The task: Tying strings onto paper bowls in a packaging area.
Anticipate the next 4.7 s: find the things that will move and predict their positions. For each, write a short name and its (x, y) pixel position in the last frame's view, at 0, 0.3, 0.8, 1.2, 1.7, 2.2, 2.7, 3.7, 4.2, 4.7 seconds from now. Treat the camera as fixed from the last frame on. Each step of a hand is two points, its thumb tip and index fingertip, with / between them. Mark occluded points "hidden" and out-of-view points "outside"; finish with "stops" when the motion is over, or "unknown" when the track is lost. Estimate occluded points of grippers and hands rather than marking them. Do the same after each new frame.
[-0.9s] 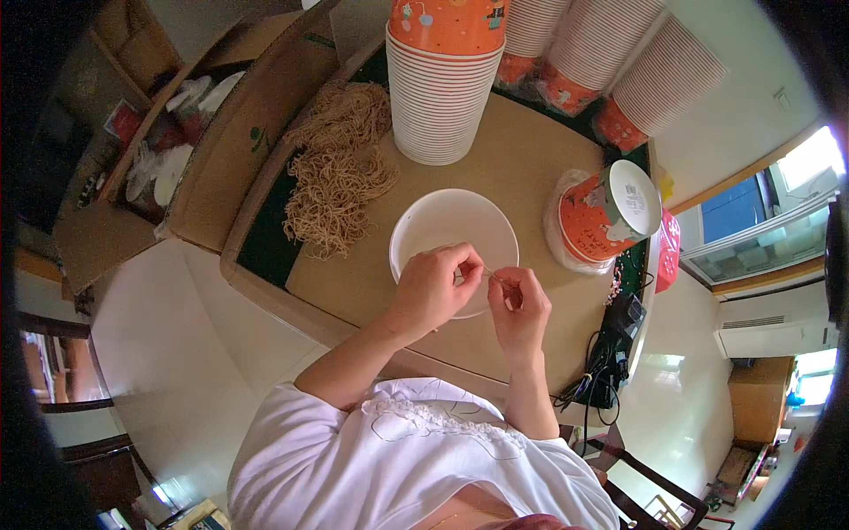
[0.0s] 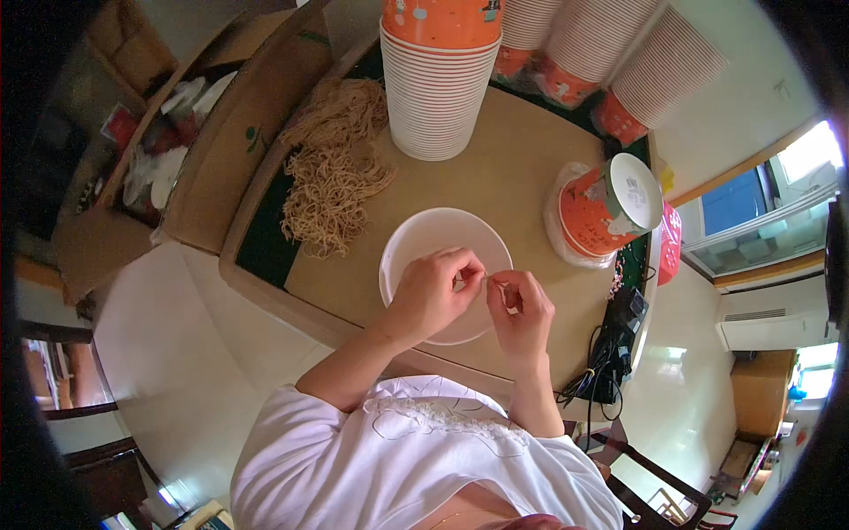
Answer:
white paper bowl: (446, 274) (446, 277) (447, 277) (452, 276) (454, 269) (436, 267) (433, 257) (494, 256) stops
piece of tan string: (487, 276) (485, 275) (484, 273) (494, 271) (489, 277) (478, 265) (490, 252) (464, 279) (469, 315) (468, 310)
left hand: (479, 275)/(474, 273) (476, 277)/(473, 274) (476, 276)/(472, 272) (488, 270)/(482, 271) (478, 280)/(474, 276) (456, 243)/(456, 243) (482, 231)/(483, 228) (454, 212)/(454, 213) (475, 266)/(477, 260) (495, 284)/(514, 271)
right hand: (494, 286)/(498, 281) (491, 285)/(496, 279) (490, 283)/(494, 276) (497, 280)/(499, 276) (498, 285)/(504, 278) (497, 298)/(503, 291) (499, 289)/(495, 272) (492, 324)/(496, 313) (466, 316)/(469, 307) (469, 297)/(469, 282)

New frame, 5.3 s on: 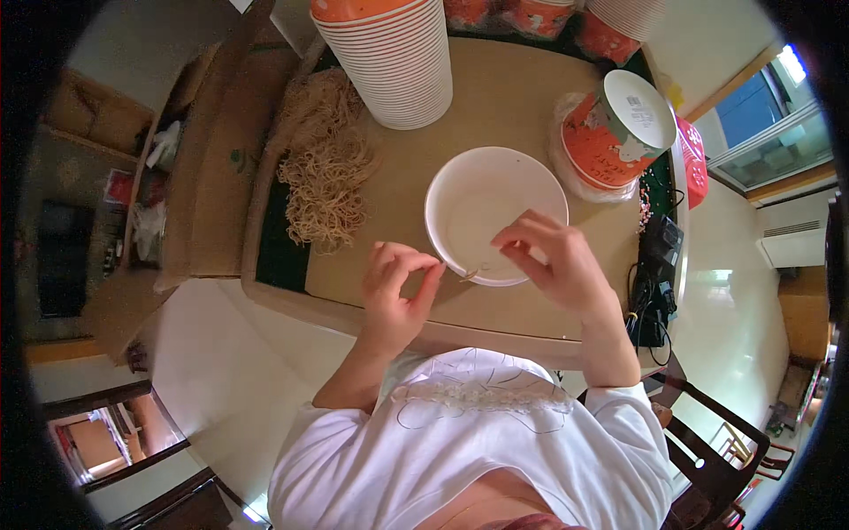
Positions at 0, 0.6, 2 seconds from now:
white paper bowl: (496, 216) (500, 261) (456, 232)
piece of tan string: (478, 270) (547, 231) (437, 255)
left hand: (439, 267)/(434, 264) (457, 291)/(437, 287) (525, 229)/(510, 237)
right hand: (509, 254)/(502, 244) (628, 182)/(622, 184) (531, 243)/(534, 239)

